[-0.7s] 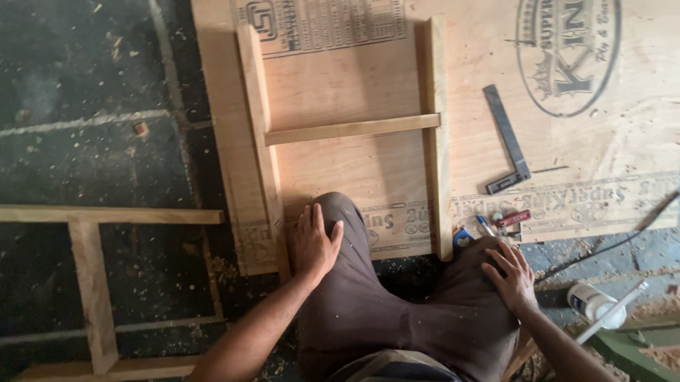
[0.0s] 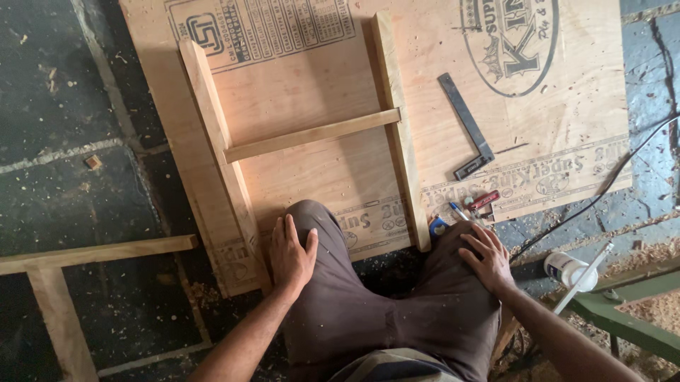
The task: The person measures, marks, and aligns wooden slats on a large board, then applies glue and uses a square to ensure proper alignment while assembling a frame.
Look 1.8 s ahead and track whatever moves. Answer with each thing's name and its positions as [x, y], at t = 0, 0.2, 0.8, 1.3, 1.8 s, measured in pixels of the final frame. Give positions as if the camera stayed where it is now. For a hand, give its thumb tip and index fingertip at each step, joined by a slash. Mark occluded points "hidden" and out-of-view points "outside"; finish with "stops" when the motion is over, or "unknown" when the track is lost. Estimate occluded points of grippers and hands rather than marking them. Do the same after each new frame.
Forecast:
left hand: [314, 232]/[286, 215] [315, 230]/[286, 214] [313, 246]/[288, 231] [244, 283]/[248, 291] [257, 287]/[264, 284]
right hand: [461, 254]/[464, 236] [461, 252]/[464, 235] [460, 267]/[464, 250] [466, 280]/[471, 262] [464, 271]/[470, 253]

